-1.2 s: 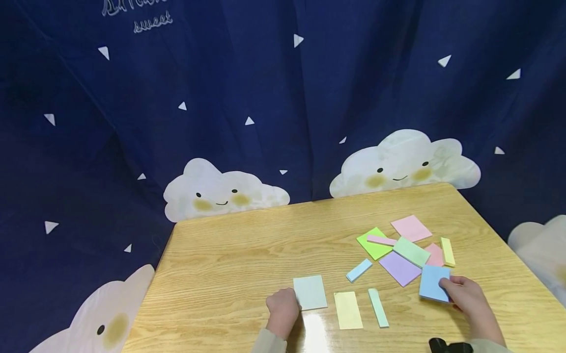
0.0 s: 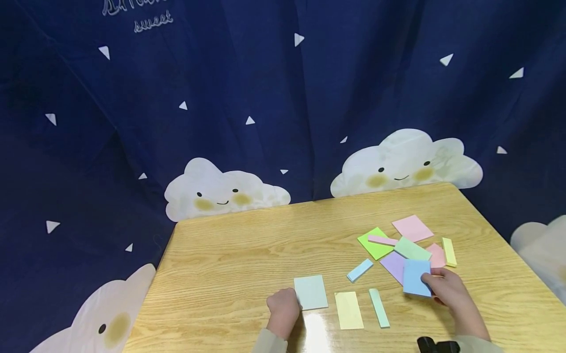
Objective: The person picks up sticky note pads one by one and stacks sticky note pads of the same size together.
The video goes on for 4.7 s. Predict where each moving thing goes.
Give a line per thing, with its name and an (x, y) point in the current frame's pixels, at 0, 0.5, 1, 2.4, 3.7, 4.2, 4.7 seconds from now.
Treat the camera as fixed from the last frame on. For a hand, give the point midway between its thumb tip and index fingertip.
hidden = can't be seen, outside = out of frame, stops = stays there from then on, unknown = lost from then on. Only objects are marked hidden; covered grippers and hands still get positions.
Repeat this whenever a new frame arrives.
blue rectangular sticky note pad: (417, 277) (405, 278) (391, 280) (356, 294) (348, 306) stops
right hand: (429, 275) (416, 274) (401, 276) (365, 291) (358, 301) (358, 297) (368, 288)

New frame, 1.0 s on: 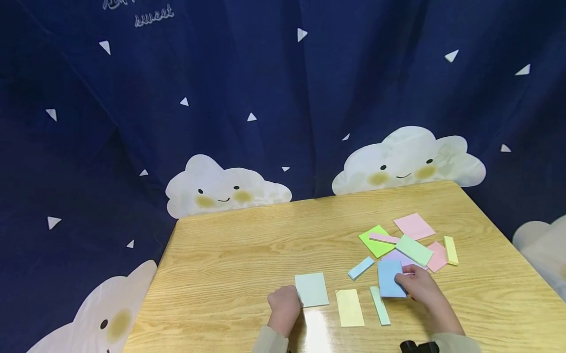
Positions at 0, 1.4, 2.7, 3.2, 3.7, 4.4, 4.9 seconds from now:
blue rectangular sticky note pad: (392, 278) (357, 292) (349, 304) stops
right hand: (402, 274) (366, 289) (359, 299) (359, 295) (369, 286) (387, 280) (397, 280)

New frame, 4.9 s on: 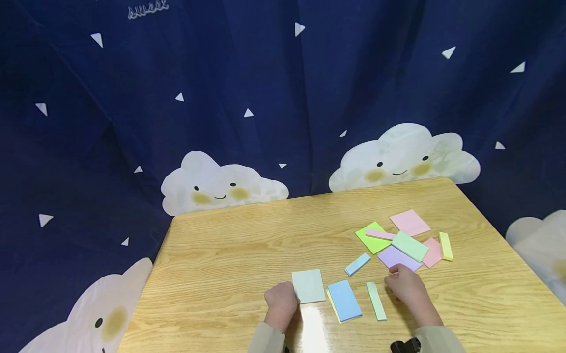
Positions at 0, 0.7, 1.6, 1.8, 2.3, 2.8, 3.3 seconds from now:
purple square sticky note pad: (400, 260) (400, 260) (400, 260) (399, 261) (401, 267) (408, 275) (407, 279)
right hand: (394, 276) (407, 274) (413, 269) (413, 269) (418, 276) (424, 279) (416, 278)

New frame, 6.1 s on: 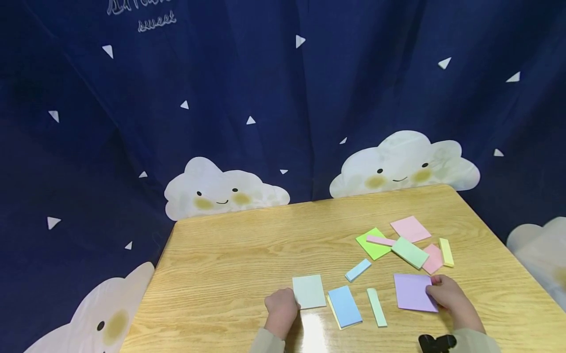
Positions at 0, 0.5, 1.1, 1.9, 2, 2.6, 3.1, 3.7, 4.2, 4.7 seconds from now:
purple square sticky note pad: hidden hidden (407, 285) (389, 274) (388, 274) (378, 271) (371, 269) (363, 267) (355, 267) (348, 267)

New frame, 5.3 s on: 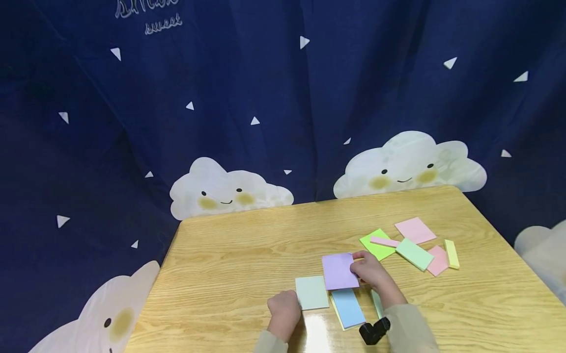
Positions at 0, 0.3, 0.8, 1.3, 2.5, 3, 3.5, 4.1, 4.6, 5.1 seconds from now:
purple square sticky note pad: (340, 271) (336, 272) (330, 276) (321, 280) (312, 290) stops
right hand: (355, 264) (350, 267) (344, 268) (334, 272) (326, 283) (336, 273) (331, 283) (327, 291) (329, 293) (340, 311)

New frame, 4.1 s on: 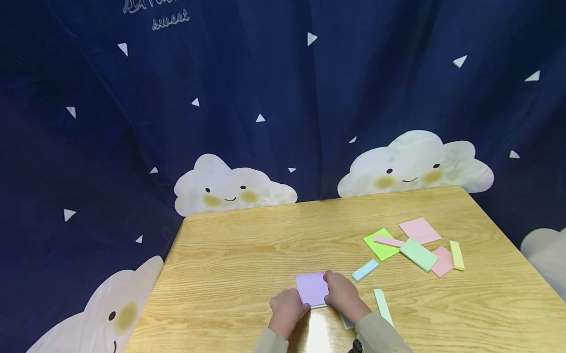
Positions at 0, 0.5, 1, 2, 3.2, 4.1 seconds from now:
left hand: (305, 306) (303, 309) (304, 308) (305, 307) (303, 294) (301, 300)
right hand: (330, 290) (331, 292) (342, 310) (340, 307) (318, 290) (330, 271)

